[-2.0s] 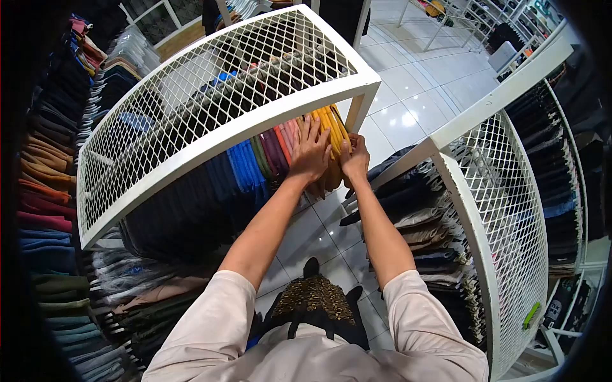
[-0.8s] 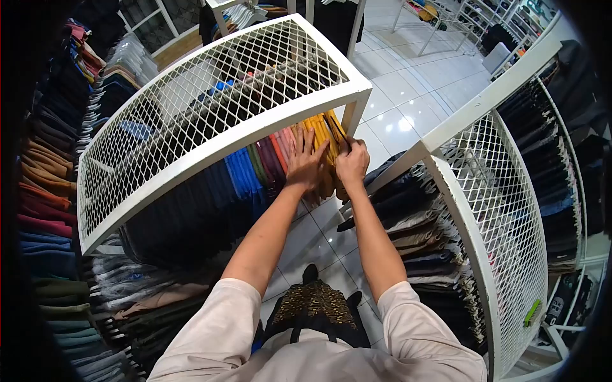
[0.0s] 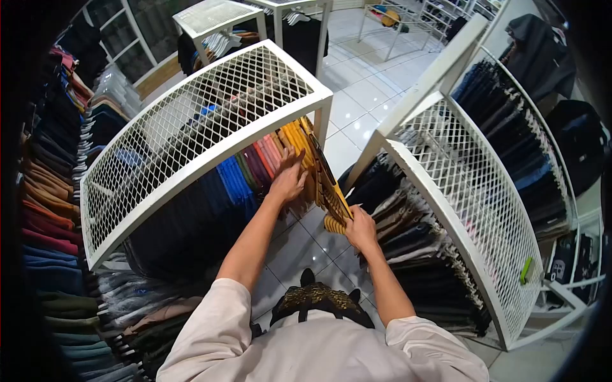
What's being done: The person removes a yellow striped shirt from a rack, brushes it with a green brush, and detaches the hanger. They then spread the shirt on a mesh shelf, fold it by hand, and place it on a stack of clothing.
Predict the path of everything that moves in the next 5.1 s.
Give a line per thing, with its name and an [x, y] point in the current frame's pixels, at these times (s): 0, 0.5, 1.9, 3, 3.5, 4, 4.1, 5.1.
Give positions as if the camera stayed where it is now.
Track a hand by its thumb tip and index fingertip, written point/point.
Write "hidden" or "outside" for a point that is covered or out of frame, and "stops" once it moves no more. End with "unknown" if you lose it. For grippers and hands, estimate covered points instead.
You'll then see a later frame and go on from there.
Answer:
yellow striped t-shirt: [327, 186] [398, 247] [468, 315] [392, 346] [414, 364] [421, 360] [419, 358] [430, 369]
black clothes hanger: [318, 158] [406, 191] [500, 263] [425, 306] [445, 330] [449, 330] [449, 329] [447, 352]
green brush: [526, 270] [526, 270] [531, 288] [456, 381] outside outside outside [470, 379]
left hand: [307, 171]/[303, 148] [380, 178]/[385, 162] [498, 272]/[482, 259] [419, 309]/[401, 301] [438, 333]/[426, 326] [445, 335]/[431, 324] [443, 333]/[429, 324] [434, 352]/[453, 347]
right hand: [347, 219]/[350, 211] [447, 278]/[449, 270] [531, 286]/[540, 286] [455, 374]/outside [463, 381]/outside [472, 380]/outside [463, 378]/outside [466, 379]/[482, 374]

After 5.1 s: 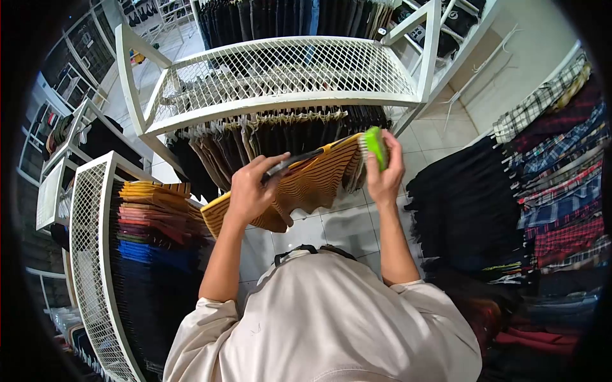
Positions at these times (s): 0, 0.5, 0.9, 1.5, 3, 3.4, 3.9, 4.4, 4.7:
yellow striped t-shirt: [304, 186] [282, 189] [279, 178] [282, 182] [215, 236] [191, 256] [206, 227] [225, 222] [229, 221]
black clothes hanger: [290, 161] [297, 178] [302, 181] [306, 179] [167, 210] [146, 218] [162, 207] [180, 186] [187, 180]
green brush: [376, 148] [371, 137] [388, 132] [351, 151] [220, 223] [211, 195] [262, 134] [285, 132] [292, 128]
left hand: [278, 175]/[284, 154] [272, 187]/[292, 167] [274, 192]/[294, 174] [278, 190]/[300, 172] [188, 206]/[177, 207] [143, 229]/[151, 234] [146, 218]/[162, 219] [162, 196]/[179, 201] [171, 189]/[184, 197]
right hand: [370, 152]/[383, 133] [367, 143]/[378, 123] [378, 136]/[390, 118] [348, 162]/[353, 135] [220, 245]/[215, 213] [210, 204]/[209, 175] [250, 142]/[267, 115] [274, 140]/[293, 114] [281, 135]/[299, 111]

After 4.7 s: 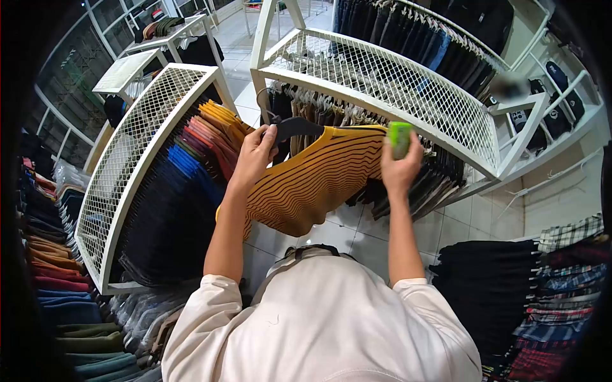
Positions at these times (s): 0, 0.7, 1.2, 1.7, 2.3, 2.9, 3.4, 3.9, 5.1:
yellow striped t-shirt: [308, 181] [318, 176] [329, 178] [331, 185] [336, 161] [342, 161] [364, 176] [396, 173] [291, 200]
black clothes hanger: [293, 127] [316, 125] [332, 139] [352, 155] [360, 168] [362, 168] [384, 160] [406, 137] [280, 125]
green brush: [399, 139] [382, 146] [396, 138] [402, 140] [424, 141] [450, 148] [473, 153] [478, 143] [482, 146]
left hand: [274, 125]/[279, 139] [296, 123]/[297, 139] [321, 147]/[326, 132] [320, 163]/[344, 147] [327, 167]/[356, 165] [330, 165]/[358, 164] [349, 158]/[376, 150] [403, 144]/[397, 132] [280, 144]/[272, 127]
right hand: [387, 140]/[411, 129] [369, 150]/[397, 130] [388, 146]/[413, 120] [393, 151]/[408, 125] [418, 146]/[429, 128] [445, 149]/[459, 139] [468, 151]/[479, 148] [475, 147]/[485, 141] [320, 159]/[319, 150]

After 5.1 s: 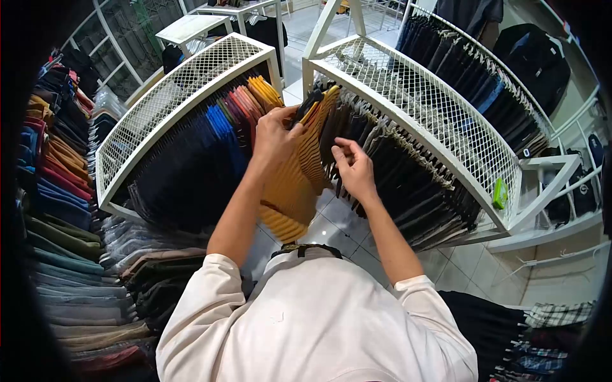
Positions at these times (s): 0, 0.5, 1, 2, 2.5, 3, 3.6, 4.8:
yellow striped t-shirt: [295, 177] [345, 168] [414, 140] [418, 113] [419, 115] [416, 119] [418, 112] [420, 111]
black clothes hanger: [306, 107] [363, 105] [444, 86] [453, 70] [447, 81] [441, 86] [441, 78] hidden
left hand: [300, 123]/[298, 107] [336, 110]/[343, 95] [378, 77]/[362, 74] [424, 57]/[413, 56] [421, 54]/[416, 58] [420, 55]/[415, 60] [429, 58]/[424, 61] [421, 57]/[417, 51]
right hand: [334, 149]/[337, 142] [408, 144]/[412, 135] [473, 137]/[478, 142] [459, 76]/[464, 77] [454, 84]/[452, 83] [446, 82]/[449, 85] [445, 77]/[443, 78] [485, 116]/[492, 121]

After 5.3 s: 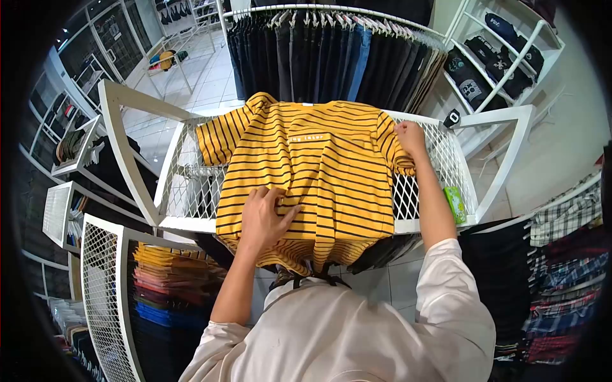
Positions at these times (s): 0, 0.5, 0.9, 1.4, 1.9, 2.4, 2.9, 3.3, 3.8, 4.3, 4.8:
yellow striped t-shirt: [308, 181] [309, 181] [307, 182] [306, 192] [308, 202] [305, 202] [310, 187] [310, 180] [309, 169] stops
black clothes hanger: hidden hidden hidden hidden hidden hidden hidden [282, 251] [314, 288] [308, 273] [217, 323]
left hand: [295, 208]/[280, 195] [287, 206]/[269, 204] [299, 205]/[276, 216] [276, 249]/[264, 245] [293, 296]/[289, 305] [247, 285]/[254, 288] [229, 236]/[222, 214] [256, 238]/[261, 232] [258, 224]/[262, 207] [307, 276]/[308, 271] [217, 320]/[216, 314]
right hand: [394, 127]/[397, 129] [372, 130]/[376, 130] [340, 137]/[349, 147] [370, 176]/[375, 168] [325, 296]/[328, 276] [377, 278]/[367, 268] [383, 244]/[392, 230] [304, 247]/[316, 249] [317, 309]/[327, 297] [324, 338]/[322, 315] [298, 314]/[286, 306]

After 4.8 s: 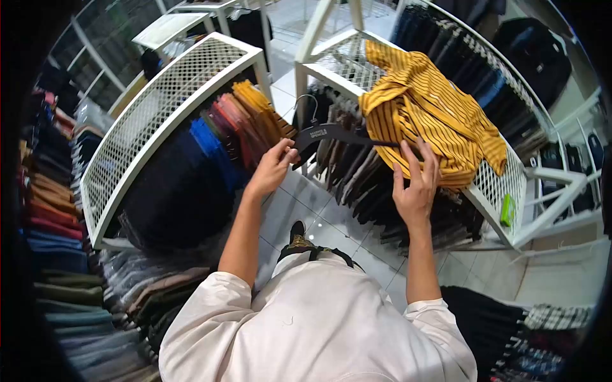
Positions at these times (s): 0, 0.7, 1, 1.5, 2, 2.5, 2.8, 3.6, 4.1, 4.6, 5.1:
yellow striped t-shirt: [428, 117] [428, 117] [428, 117] [428, 117] [428, 117] [428, 117] [428, 117] [427, 127] [427, 132] [418, 132] [417, 140]
black clothes hanger: [320, 133] [283, 109] [271, 101] [262, 94] [254, 82] [254, 83] [259, 88] hidden hidden hidden hidden
left hand: [296, 151]/[295, 149] [285, 120]/[275, 108] [277, 113]/[274, 104] [275, 112]/[274, 108] [259, 94]/[260, 91] [259, 93]/[262, 92] [268, 106]/[269, 105] [384, 101]/[380, 88] [357, 97]/[358, 98] [366, 100]/[356, 99] [338, 111]/[336, 114]
right hand: [399, 166]/[405, 143] [315, 144]/[313, 134] [302, 135]/[301, 126] [281, 115]/[280, 109] [264, 92]/[265, 89] [264, 92]/[264, 91] [281, 105]/[286, 100] [447, 172]/[453, 169] [478, 204]/[476, 202] [464, 184]/[469, 192] [474, 209]/[472, 212]

